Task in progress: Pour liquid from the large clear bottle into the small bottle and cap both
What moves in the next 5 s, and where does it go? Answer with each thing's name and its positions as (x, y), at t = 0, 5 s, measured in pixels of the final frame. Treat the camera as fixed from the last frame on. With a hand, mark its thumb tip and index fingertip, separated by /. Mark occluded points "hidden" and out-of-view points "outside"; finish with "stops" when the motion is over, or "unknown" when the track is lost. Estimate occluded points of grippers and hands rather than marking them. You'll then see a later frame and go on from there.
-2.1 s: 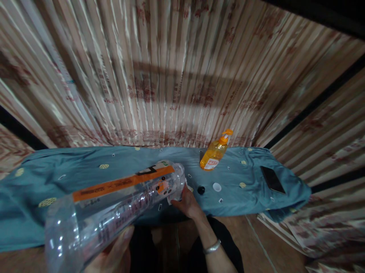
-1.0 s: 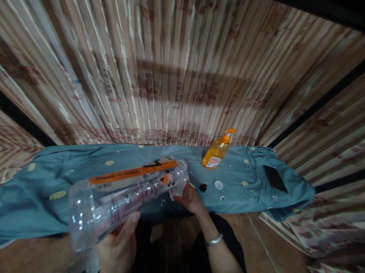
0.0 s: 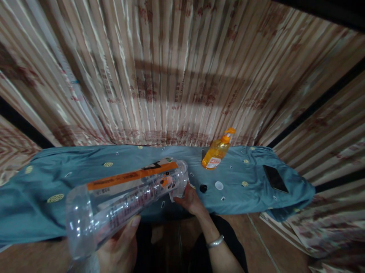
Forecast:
left hand: (137, 208)/(121, 190) (138, 220)/(135, 208)

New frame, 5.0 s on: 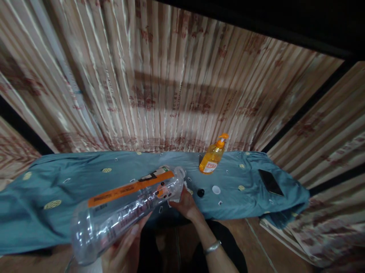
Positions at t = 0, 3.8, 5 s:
large clear bottle with orange label: (129, 209) (117, 210) (120, 205)
left hand: (137, 219)/(134, 209) (130, 216)/(119, 207) (135, 213)/(124, 210)

